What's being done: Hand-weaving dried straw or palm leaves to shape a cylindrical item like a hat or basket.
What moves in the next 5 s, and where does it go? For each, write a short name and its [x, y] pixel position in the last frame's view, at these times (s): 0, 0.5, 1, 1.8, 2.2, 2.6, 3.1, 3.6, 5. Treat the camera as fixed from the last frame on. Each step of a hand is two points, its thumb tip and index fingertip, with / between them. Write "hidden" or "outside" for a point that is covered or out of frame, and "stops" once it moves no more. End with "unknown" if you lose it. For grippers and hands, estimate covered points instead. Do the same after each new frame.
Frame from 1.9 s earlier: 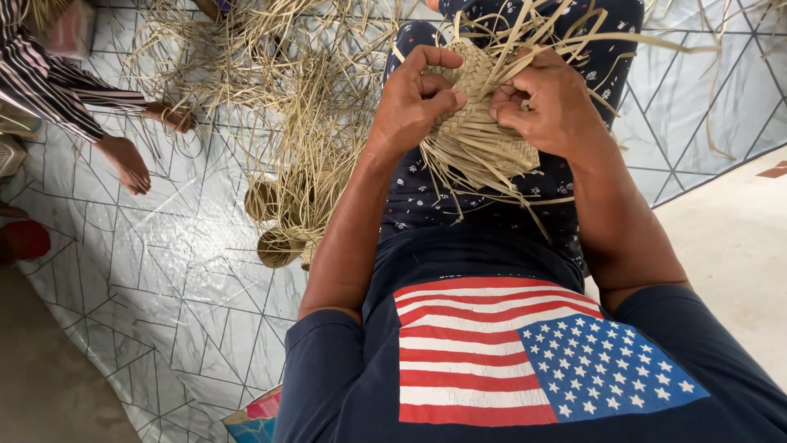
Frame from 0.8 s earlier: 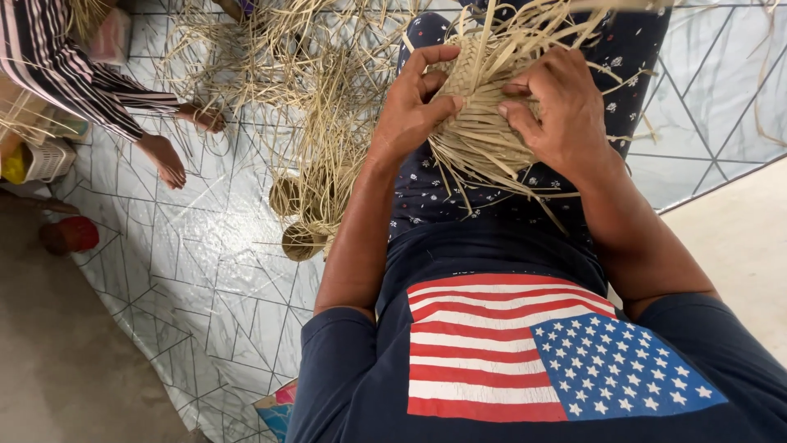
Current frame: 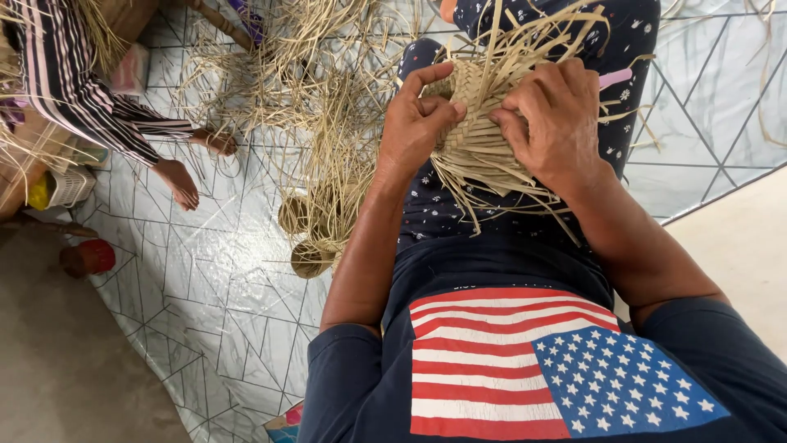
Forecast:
partly woven straw basket: [489, 123] [494, 123] [489, 122] [489, 122] [476, 123] [472, 120] [468, 118] [471, 124] [481, 134]
small pink-handled weaving tool: [611, 79] [602, 80] [588, 98] hidden hidden hidden hidden hidden [611, 114]
left hand: [458, 109]/[448, 69] [468, 115]/[454, 62] [466, 112]/[456, 62] [462, 130]/[451, 73] [438, 130]/[448, 91] [433, 125]/[445, 97] [427, 95]/[434, 74] [431, 103]/[445, 98] [448, 138]/[472, 112]
right hand: [493, 103]/[514, 110] [485, 110]/[513, 114] [483, 106]/[511, 113] [519, 113]/[532, 115] [511, 128]/[496, 114] [508, 134]/[491, 118] [504, 141]/[484, 125] [514, 117]/[488, 95] [514, 115]/[504, 125]

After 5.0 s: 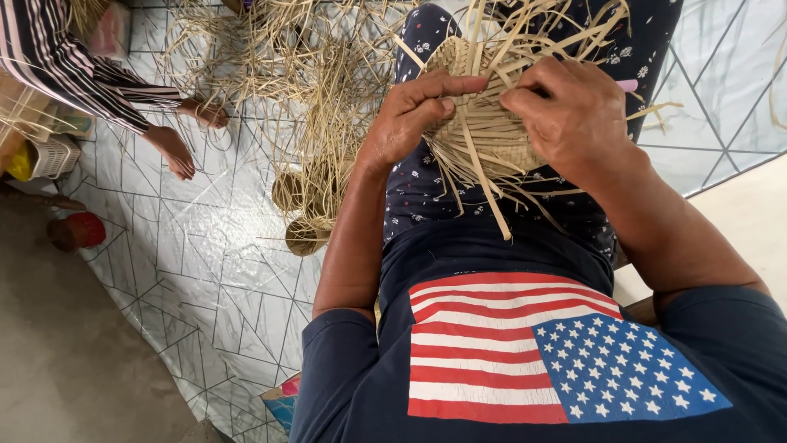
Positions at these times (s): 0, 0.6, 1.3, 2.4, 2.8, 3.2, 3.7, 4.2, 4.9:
small pink-handled weaving tool: [625, 86] hidden hidden [538, 107] hidden hidden hidden hidden hidden
left hand: [449, 112]/[475, 84] [458, 107]/[477, 95] [458, 120]/[477, 89] [450, 118]/[472, 80] [462, 128]/[464, 103] [482, 168]/[472, 147] [446, 121]/[439, 119] [442, 105]/[435, 117] [437, 105]/[431, 118]
right hand: [520, 88]/[509, 98] [516, 105]/[498, 110] [544, 93]/[525, 91] [518, 105]/[497, 107] [531, 99]/[500, 92] stops

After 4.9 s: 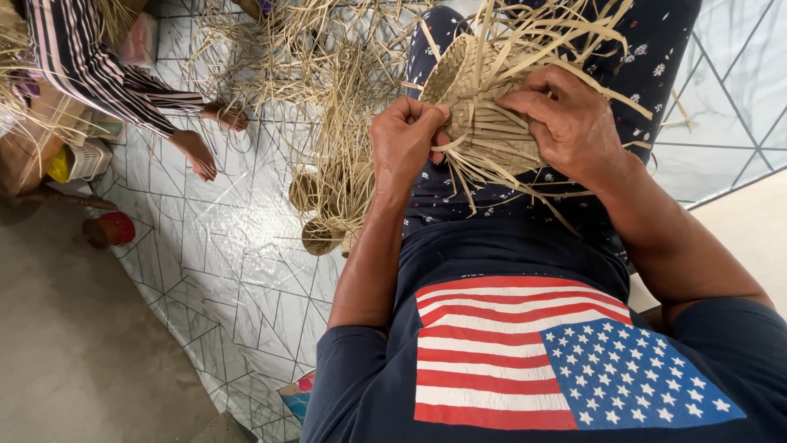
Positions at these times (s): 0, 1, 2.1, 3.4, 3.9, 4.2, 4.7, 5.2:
partly woven straw basket: [487, 106] [502, 107] stops
left hand: [443, 109]/[437, 122] [462, 109]/[462, 106] [465, 104]/[460, 95] [468, 100]/[458, 61] [488, 127]/[466, 60] [474, 109]/[459, 72] [464, 110]/[453, 56] [462, 109]/[452, 54]
right hand: [536, 108]/[503, 98] [553, 95]/[531, 101] [539, 91]/[525, 92] [571, 51]/[547, 71] [661, 79]/[664, 56] [670, 75]/[673, 56] [667, 78]/[675, 51] [672, 75]/[678, 51]

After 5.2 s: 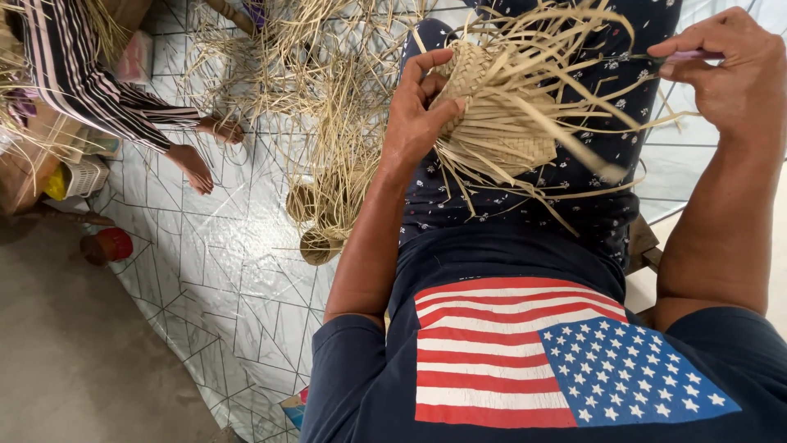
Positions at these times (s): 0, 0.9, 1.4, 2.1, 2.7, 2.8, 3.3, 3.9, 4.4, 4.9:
partly woven straw basket: [498, 108] [501, 110] [490, 105] [504, 100] [505, 95] [503, 92] [485, 95] [467, 95] stops
left hand: [457, 107]/[446, 54] [465, 107]/[453, 50] [455, 99]/[446, 53] [477, 99]/[447, 41] [483, 104]/[460, 39] [478, 104]/[457, 43] [457, 136]/[431, 73] [426, 100]/[413, 94] [407, 88]/[412, 98] [426, 101]/[413, 87]
right hand: [660, 71]/[664, 48] [637, 111]/[634, 88] [628, 75]/[624, 60] [582, 84]/[575, 76] [612, 68]/[607, 50] [598, 90]/[607, 76] [601, 65]/[614, 38] [515, 114]/[521, 84] [512, 118]/[519, 85] [509, 118]/[522, 90]

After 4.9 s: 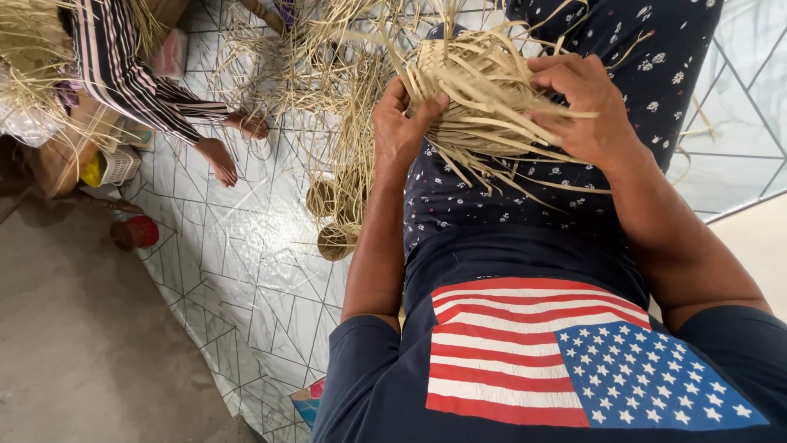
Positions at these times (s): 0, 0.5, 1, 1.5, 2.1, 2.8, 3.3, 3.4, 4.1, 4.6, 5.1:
partly woven straw basket: [477, 94] [476, 95] [475, 97] [484, 86] [490, 60] [495, 74] [497, 80] [498, 82] [491, 106] [491, 113] [489, 118]
left hand: [441, 99]/[430, 85] [425, 92]/[429, 86] [430, 97]/[416, 70] [439, 92]/[419, 65] [450, 82]/[428, 64] [459, 92]/[445, 69] [462, 108]/[444, 70] [459, 112]/[442, 71] [442, 93]/[425, 90] [448, 118]/[421, 77] [439, 97]/[434, 99]
right hand: [524, 118]/[538, 90] [523, 119]/[535, 92] [523, 112]/[532, 85] [575, 71]/[602, 28] [513, 96]/[512, 95] [480, 125]/[495, 113] [492, 137]/[484, 127] [503, 130]/[490, 121] [538, 82]/[572, 42] [521, 115]/[543, 80] [516, 134]/[538, 95]

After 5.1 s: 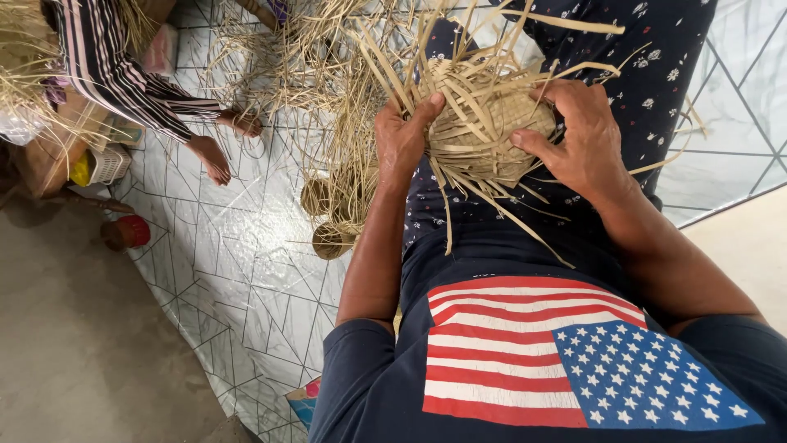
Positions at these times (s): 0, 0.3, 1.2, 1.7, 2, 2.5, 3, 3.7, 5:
partly woven straw basket: [487, 121] [486, 123] [480, 127] [476, 129] [474, 127] [535, 88] [524, 124] [549, 132] [564, 101]
left hand: [436, 99]/[430, 102] [440, 108]/[421, 86] [446, 88]/[433, 84] [444, 77]/[432, 80] [433, 68]/[425, 97] [472, 43]/[470, 70] [531, 68]/[469, 37] [569, 22]/[547, 20] [525, 92]/[530, 87]
right hand: [515, 137]/[537, 98] [510, 144]/[533, 105] [505, 152]/[523, 108] [495, 166]/[514, 122] [500, 168]/[515, 121] [486, 143]/[498, 97] [509, 145]/[536, 81] [558, 135]/[587, 84] unknown

